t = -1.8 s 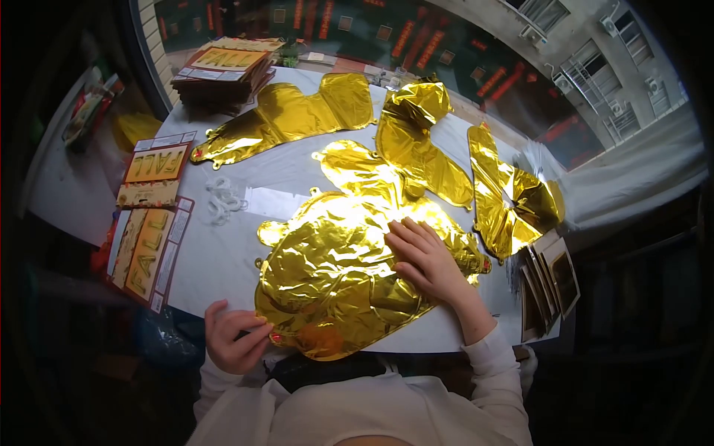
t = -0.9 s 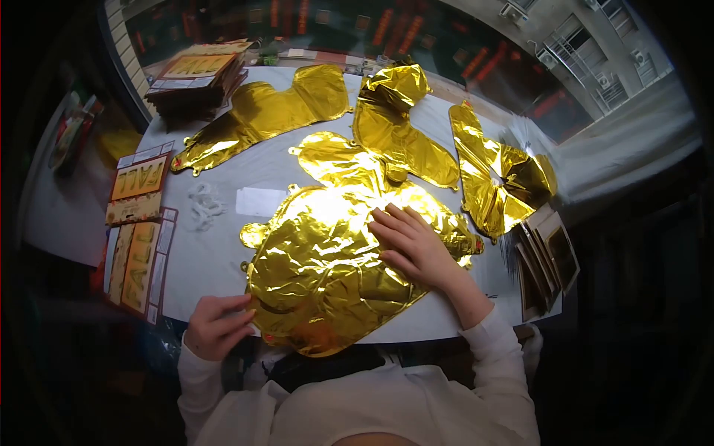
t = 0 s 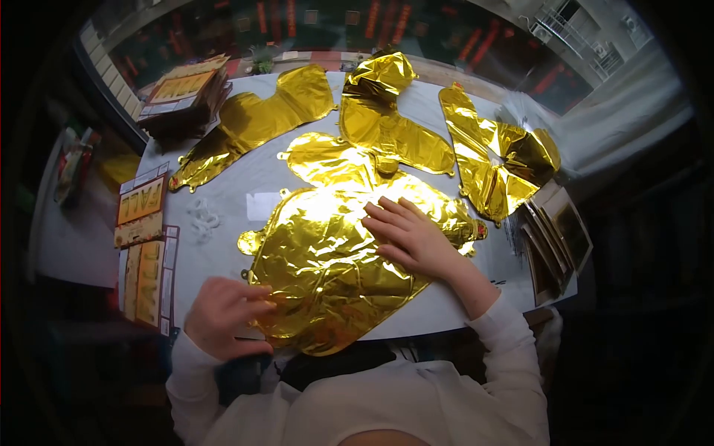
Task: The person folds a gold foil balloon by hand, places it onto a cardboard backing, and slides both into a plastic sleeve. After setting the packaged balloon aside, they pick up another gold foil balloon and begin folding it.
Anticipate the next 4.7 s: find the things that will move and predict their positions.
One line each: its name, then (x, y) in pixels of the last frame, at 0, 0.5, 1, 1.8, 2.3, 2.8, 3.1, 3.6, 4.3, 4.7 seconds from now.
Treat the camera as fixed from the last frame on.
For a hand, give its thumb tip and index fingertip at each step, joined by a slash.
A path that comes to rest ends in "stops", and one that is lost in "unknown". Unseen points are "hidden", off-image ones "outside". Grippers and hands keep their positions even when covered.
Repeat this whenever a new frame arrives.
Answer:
large gold foil letter balloon: (340, 243) (351, 245) (355, 246) (352, 245) (352, 244) (359, 231) (359, 222) (362, 216) (367, 214) (363, 224)
left hand: (267, 347)/(268, 308) (287, 349)/(294, 339) (283, 342)/(293, 338) (288, 342)/(294, 340) (280, 334)/(281, 331) (267, 285)/(274, 279) (218, 227)/(232, 192) (249, 256)/(242, 206) (279, 251)/(252, 182) (252, 278)/(238, 239)

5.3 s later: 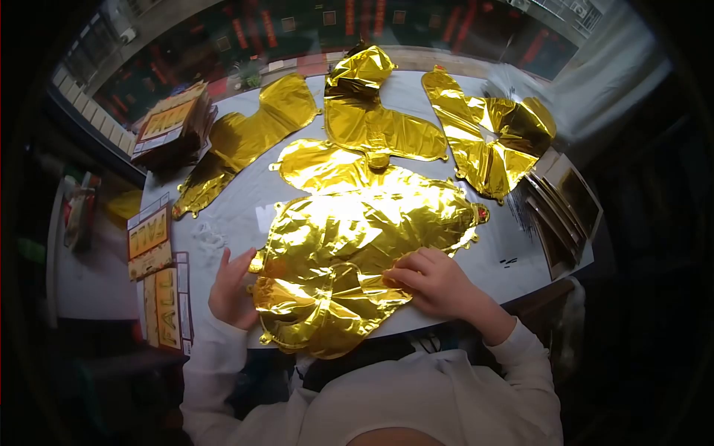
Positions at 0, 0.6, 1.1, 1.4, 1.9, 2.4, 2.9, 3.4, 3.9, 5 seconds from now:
left hand: (270, 294)/(254, 264) (269, 287)/(274, 275) (275, 291)/(281, 282) (274, 289)/(284, 281) (275, 290)/(288, 279) (277, 285)/(284, 280) (270, 283)/(276, 277) (276, 283)/(282, 271) (273, 273)/(276, 259) (273, 283)/(279, 266)
right hand: (404, 286)/(390, 276) (405, 298)/(393, 273) (417, 283)/(404, 250) (418, 274)/(407, 249) (419, 212)/(410, 189) (411, 204)/(402, 181) (413, 211)/(408, 188) (418, 209)/(410, 187) (425, 210)/(414, 190) (366, 343)/(352, 318)

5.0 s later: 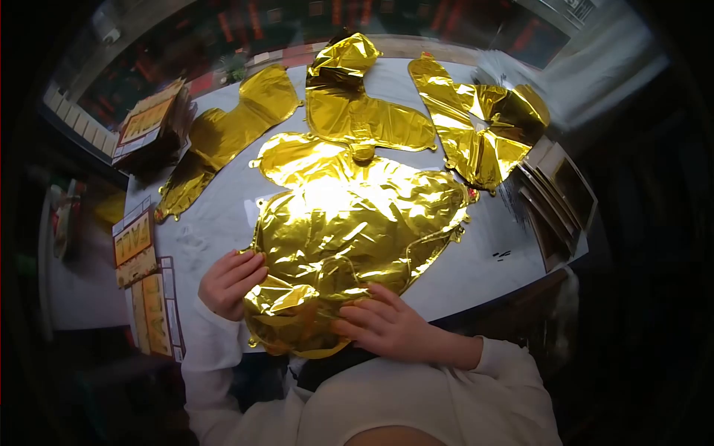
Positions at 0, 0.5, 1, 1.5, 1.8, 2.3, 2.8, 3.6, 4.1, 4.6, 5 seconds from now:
large gold foil letter balloon: (344, 234) (344, 234) (343, 238) (341, 239) (343, 250) (343, 263) (348, 236) (350, 233) (352, 234) (361, 235) (364, 236)
left hand: (258, 285)/(263, 268) (257, 286)/(262, 268) (257, 286)/(262, 268) (257, 286)/(262, 269) (257, 304)/(262, 285) (265, 322)/(265, 306) (249, 274)/(246, 264) (257, 290)/(232, 266) (331, 317)/(318, 275) (349, 312)/(332, 266) (347, 311)/(327, 265)
right hand: (356, 343)/(340, 319) (361, 320)/(347, 312) (392, 300)/(384, 291) (400, 282)/(386, 273) (396, 304)/(385, 298) (389, 317)/(375, 310) (374, 269)/(375, 262) (387, 260)/(385, 245) (386, 262)/(385, 247) (428, 276)/(428, 249) (457, 257)/(453, 240)

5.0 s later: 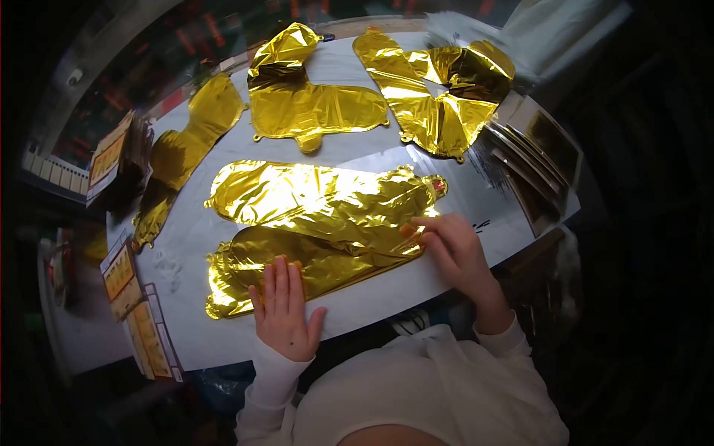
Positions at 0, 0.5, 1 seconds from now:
left hand: (319, 309)/(289, 267) (319, 310)/(308, 271) (319, 312)/(308, 273)
right hand: (424, 237)/(416, 220) (369, 183)/(370, 183) (374, 196)/(375, 192)

